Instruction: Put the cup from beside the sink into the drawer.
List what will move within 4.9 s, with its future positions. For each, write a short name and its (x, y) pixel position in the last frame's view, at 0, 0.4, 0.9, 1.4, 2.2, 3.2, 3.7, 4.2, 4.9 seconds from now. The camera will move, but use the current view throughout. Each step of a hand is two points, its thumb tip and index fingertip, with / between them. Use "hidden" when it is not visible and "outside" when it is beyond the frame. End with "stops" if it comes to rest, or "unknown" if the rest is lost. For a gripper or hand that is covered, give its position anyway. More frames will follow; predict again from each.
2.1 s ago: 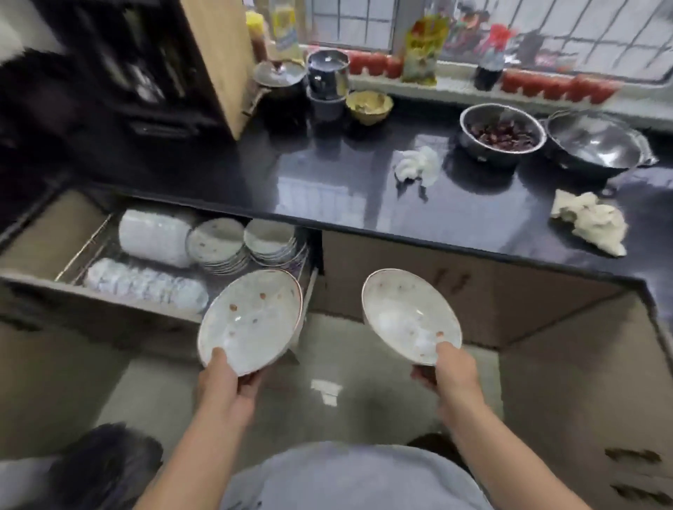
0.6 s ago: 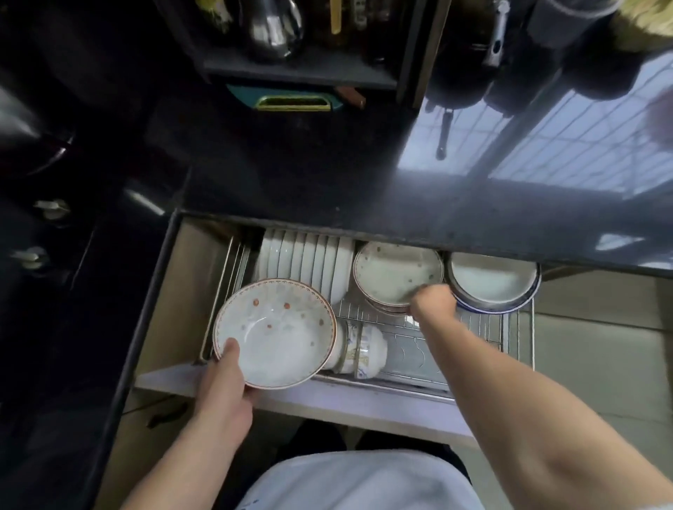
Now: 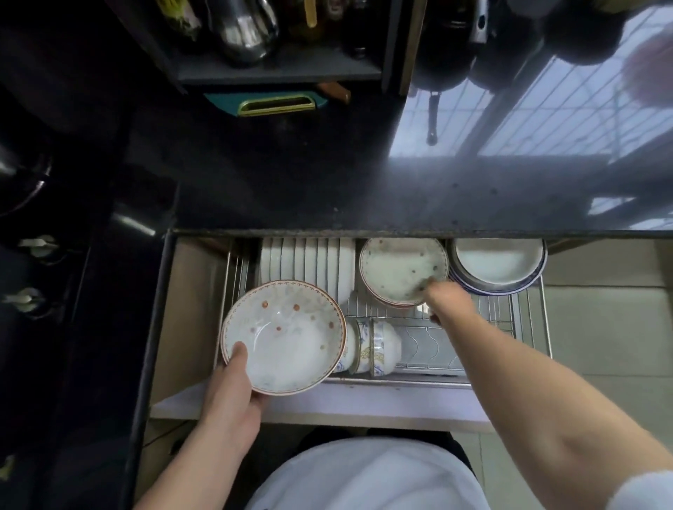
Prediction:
white shallow dish with red dots: (284, 336) (393, 341) (416, 281) (406, 272) (417, 282) hidden hidden hidden hidden
left hand: (242, 343)/(249, 341) (351, 324)/(356, 327) (308, 344)/(301, 335) (285, 380)/(282, 363) (417, 324)/(423, 327) unknown
right hand: (427, 292)/(426, 297) (438, 350)/(427, 359) (457, 302)/(461, 299) (423, 302)/(425, 297) (542, 354)/(539, 363) unknown

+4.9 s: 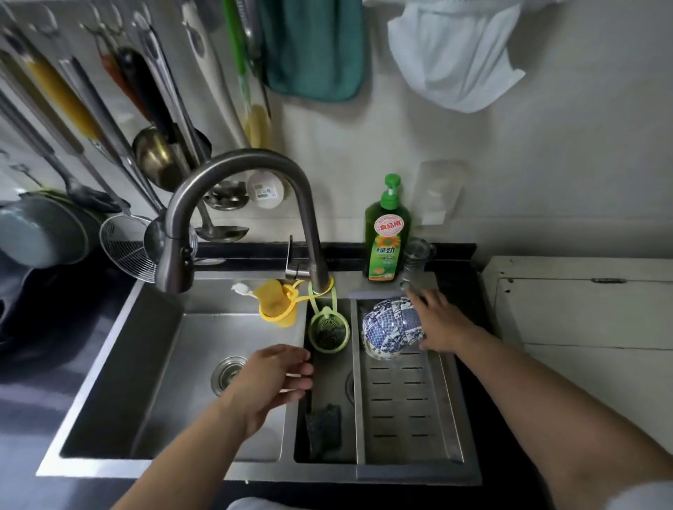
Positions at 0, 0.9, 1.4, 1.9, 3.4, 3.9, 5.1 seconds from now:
blue and white patterned bowl: (408, 320) (405, 318) (453, 307) (350, 380) (310, 379) (308, 379) outside
blue and white patterned bowl: hidden hidden (410, 323) (410, 323) (403, 323) (413, 323) outside
left hand: (300, 358)/(310, 361) (314, 360)/(322, 364) (316, 373)/(324, 378) (325, 348)/(364, 365) (286, 351)/(314, 360) (281, 356)/(313, 366) unknown
right hand: (418, 348)/(408, 284) (413, 341)/(399, 287) (426, 332)/(462, 283) (343, 393)/(356, 366) (415, 347)/(397, 292) (402, 353)/(417, 286) outside

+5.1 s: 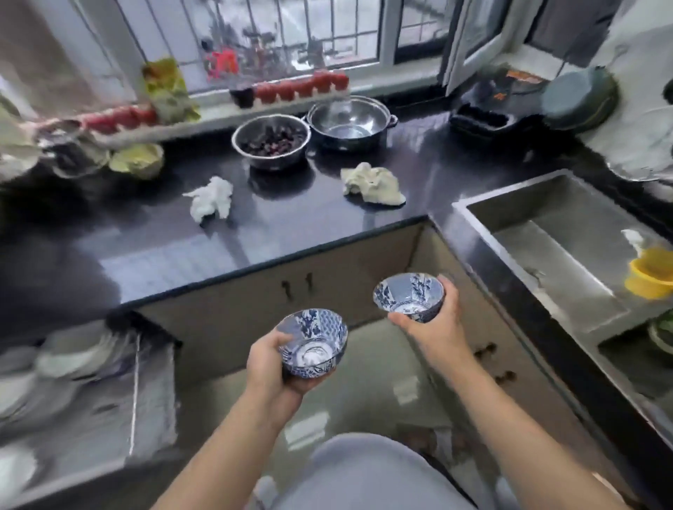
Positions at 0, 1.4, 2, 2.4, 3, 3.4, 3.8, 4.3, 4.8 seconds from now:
blue and white patterned bowl: (311, 342) outside outside outside outside outside outside outside outside
blue and white patterned bowl: (409, 297) outside outside outside outside outside stops
left hand: (301, 339)/(311, 320) outside outside outside outside outside outside outside outside
right hand: (391, 320)/(436, 278) outside/(9, 435) outside outside/(8, 457) outside outside/(36, 463) outside/(37, 468) outside/(32, 449) outside

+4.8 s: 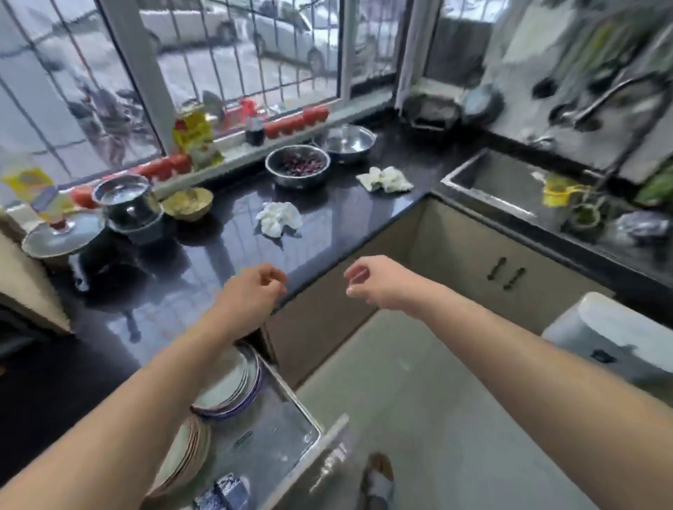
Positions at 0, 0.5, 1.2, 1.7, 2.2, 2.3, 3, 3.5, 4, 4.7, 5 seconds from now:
blue and white patterned bowl: (644, 224) (644, 224) (644, 224) (644, 224) (644, 224) (644, 224) (657, 229) outside (606, 191) (589, 191) (584, 192)
blue and white patterned bowl: hidden hidden hidden hidden hidden hidden hidden hidden outside (654, 218) outside
left hand: (280, 289)/(289, 288) (618, 260)/(619, 270) outside (637, 157)/(635, 167) (629, 159)/(631, 165) (625, 167)/(628, 173) (620, 172)/(624, 178) (657, 165)/(645, 172) (638, 169)/(618, 176) (619, 167)/(601, 179) (610, 168)/(597, 180)
right hand: (347, 293)/(346, 282) outside outside outside (666, 215)/(663, 213) (665, 227)/(664, 229) (652, 226)/outside (668, 193)/outside (635, 193)/(643, 190) (635, 225)/(667, 222) (658, 211)/outside

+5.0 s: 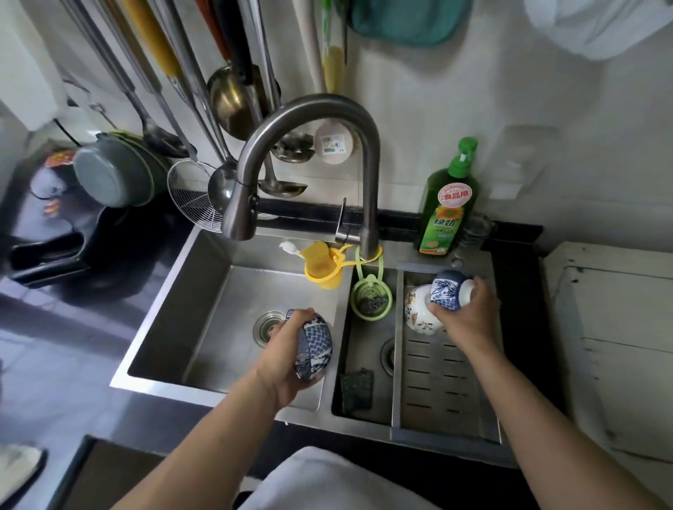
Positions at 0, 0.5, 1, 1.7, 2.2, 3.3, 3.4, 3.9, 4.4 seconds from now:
blue and white patterned bowl: (310, 345) outside hidden hidden hidden hidden hidden hidden outside
blue and white patterned bowl: (451, 291) (243, 445) hidden hidden hidden outside outside outside outside
left hand: (316, 314)/(316, 322) outside/(144, 508) unknown
right hand: (427, 306)/(467, 278) (241, 456)/(259, 382) unknown

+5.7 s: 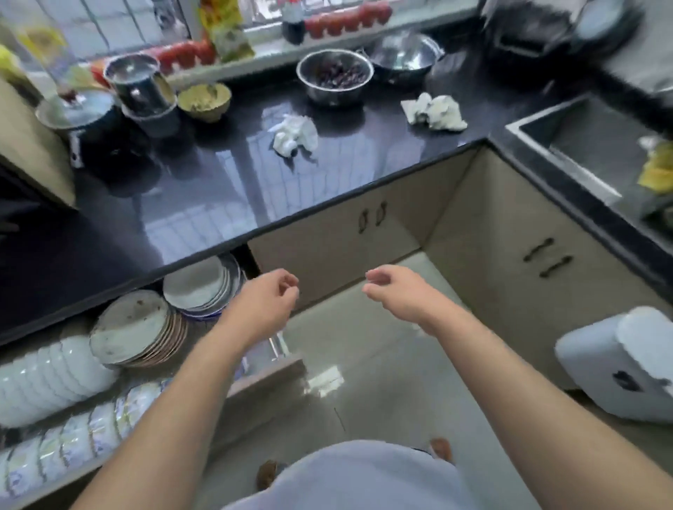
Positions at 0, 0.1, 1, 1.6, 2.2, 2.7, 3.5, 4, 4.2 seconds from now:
left hand: (292, 288)/(298, 285) (383, 241)/(385, 239) outside outside outside outside outside outside outside
right hand: (362, 288)/(363, 278) (443, 268)/(438, 261) outside outside outside outside outside outside outside

